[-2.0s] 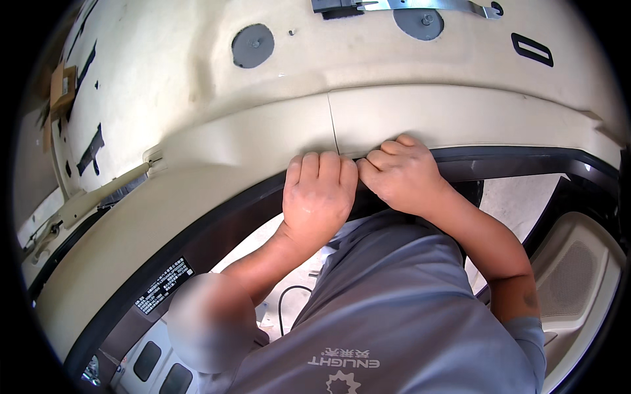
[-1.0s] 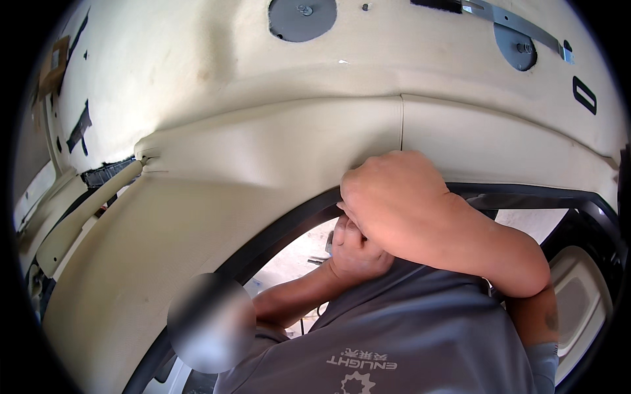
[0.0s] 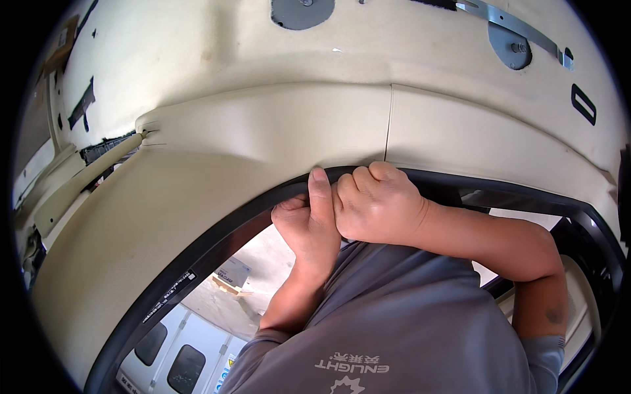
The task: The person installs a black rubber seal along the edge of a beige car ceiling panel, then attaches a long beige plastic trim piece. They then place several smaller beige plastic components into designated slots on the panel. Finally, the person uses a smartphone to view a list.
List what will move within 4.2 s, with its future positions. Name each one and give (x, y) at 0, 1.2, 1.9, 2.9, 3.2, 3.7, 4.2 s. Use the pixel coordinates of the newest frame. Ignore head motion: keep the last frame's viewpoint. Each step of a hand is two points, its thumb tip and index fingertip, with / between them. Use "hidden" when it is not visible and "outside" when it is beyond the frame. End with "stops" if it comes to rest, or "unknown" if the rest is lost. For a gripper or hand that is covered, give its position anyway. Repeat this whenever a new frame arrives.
metal forked pry tool: (511, 24) (371, 146) (333, 198) (302, 202) (302, 203) (308, 218) (371, 198)
black rubber door seal: (333, 174) (282, 181) (274, 198) (272, 192) (271, 189) (271, 194) (284, 185)
left hand: (318, 174)/(326, 214) (254, 179)/(282, 199) (270, 209)/(287, 206) (273, 202)/(283, 206) (272, 200)/(278, 202) (261, 198)/(281, 208) (268, 186)/(284, 208)
right hand: (356, 204)/(364, 208) (430, 173)/(398, 143) (384, 228)/(374, 204) (296, 222)/(300, 214) (288, 221)/(298, 222) (310, 234)/(315, 234) (370, 209)/(382, 211)

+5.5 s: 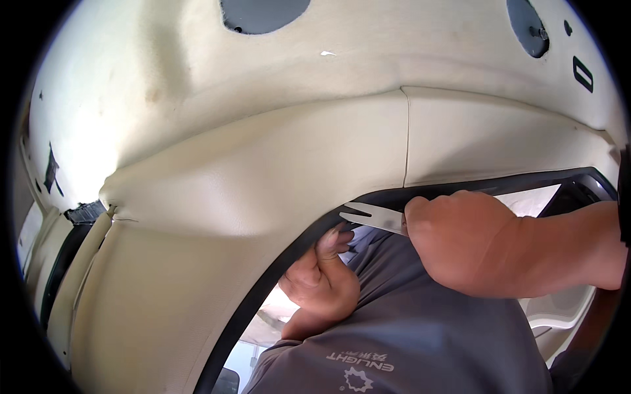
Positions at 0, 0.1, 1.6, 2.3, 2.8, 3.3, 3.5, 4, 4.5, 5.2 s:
metal forked pry tool: (392, 222) (392, 220) (390, 184) (409, 147) (389, 161) (367, 160) (406, 12) outside stops
black rubber door seal: (327, 221) (332, 213) (322, 207) (337, 198) (334, 200) (331, 201) (328, 198) (297, 235) (300, 226) (297, 233)
left hand: (322, 227)/(326, 226) (322, 225)/(328, 222) (318, 192)/(326, 206) (336, 187)/(325, 195) (331, 189)/(328, 201) (328, 186)/(325, 197) (327, 181)/(325, 195) (301, 248)/(268, 226) (277, 219)/(294, 222) (286, 209)/(309, 236)
right hand: (435, 245)/(435, 232) (429, 242)/(432, 234) (400, 216)/(411, 211) (429, 182)/(451, 144) (413, 190)/(433, 161) (392, 186)/(413, 153) (404, 81)/(457, 46) (335, 198)/(347, 198) (318, 195)/(335, 195) (329, 199)/(352, 183)

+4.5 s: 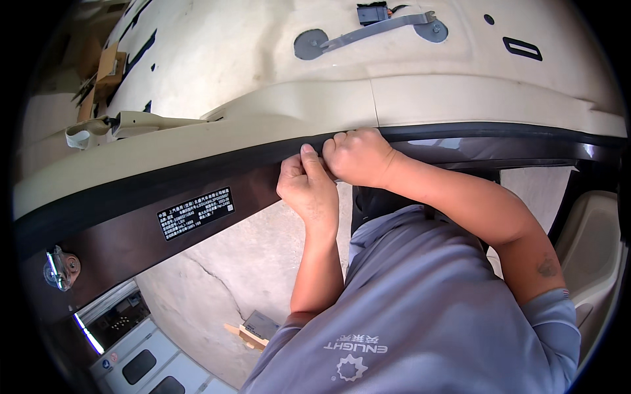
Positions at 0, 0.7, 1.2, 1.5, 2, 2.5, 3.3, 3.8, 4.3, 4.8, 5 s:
black rubber door seal: (315, 143) (313, 142) (323, 136) (349, 140) stops
left hand: (304, 147)/(314, 161) (310, 143)/(323, 170) (330, 139)/(330, 159) (354, 136)/(369, 160) (383, 147)/(370, 135) (423, 107)/(392, 73) (465, 125)/(447, 67) (480, 127)/(469, 70) (485, 131)/(472, 73) (482, 130)/(467, 73) (487, 125)/(474, 69)
right hand: (334, 159)/(344, 156) (339, 155)/(352, 143) (370, 235)/(381, 229) (376, 229)/(392, 217) (401, 207)/(420, 204) (511, 103)/(515, 91) (587, 108)/(577, 107) (592, 130)/(584, 126) (578, 105)/(580, 107) (530, 77)/(534, 69) (535, 78)/(537, 71)

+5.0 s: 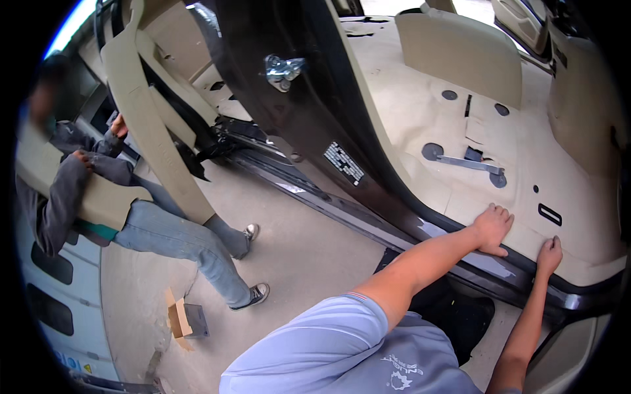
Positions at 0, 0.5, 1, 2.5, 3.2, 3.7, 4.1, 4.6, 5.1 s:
left hand: (495, 254)/(500, 215) (487, 257)/(497, 215) (490, 254)/(497, 214) (489, 265)/(493, 228) (494, 260)/(498, 228) (323, 359)/(320, 354) outside (228, 360)/(236, 361) (211, 319)/(212, 323)
right hand: (544, 237)/(548, 233) (536, 239)/(536, 244) (537, 238)/(537, 241) (532, 256)/(534, 252) (533, 256)/(535, 253) (444, 366)/(444, 361) outside (481, 376)/(484, 363) outside

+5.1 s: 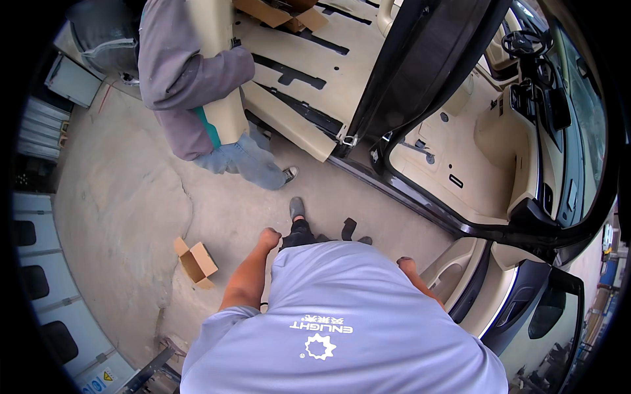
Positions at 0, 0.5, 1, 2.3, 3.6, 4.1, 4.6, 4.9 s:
long beige plastic sill trim: (281, 118) (281, 118) (281, 118) (271, 47) (285, 17) (276, 36) (277, 32) (288, 28)
left hand: (279, 235)/(276, 238) (288, 169)/(284, 176) (301, 145)/(296, 151) (292, 54)/(293, 58) (299, 30)/(299, 35) (296, 25)/(297, 30) (295, 27)/(298, 33) (300, 28)/(301, 35)
right hand: (394, 266)/(397, 264) (362, 267)/(364, 271) (382, 247)/(384, 251) (311, 109)/(310, 112) (318, 87)/(327, 81) (327, 66)/(327, 67) (331, 78)/(331, 78) (325, 80)/(321, 82)

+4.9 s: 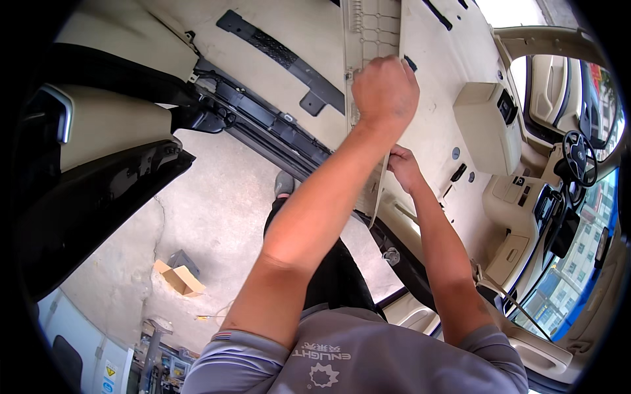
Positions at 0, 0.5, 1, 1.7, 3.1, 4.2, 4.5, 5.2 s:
long beige plastic sill trim: (373, 44) (406, 84) (397, 25) (288, 110) (290, 157) (314, 173) (317, 179) (319, 170)
left hand: (404, 67)/(395, 77) (408, 123)/(403, 122) (347, 70)/(356, 83) (278, 133)/(284, 125) (246, 122)/(246, 127) (301, 160)/(309, 142) (301, 161)/(309, 145) (308, 156)/(316, 140)
right hand: (386, 155)/(376, 147) (372, 165)/(365, 158) (389, 137)/(387, 128) (353, 134)/(360, 125) (348, 197)/(354, 195) (361, 216)/(354, 206) (360, 220)/(354, 209) (363, 213)/(357, 205)

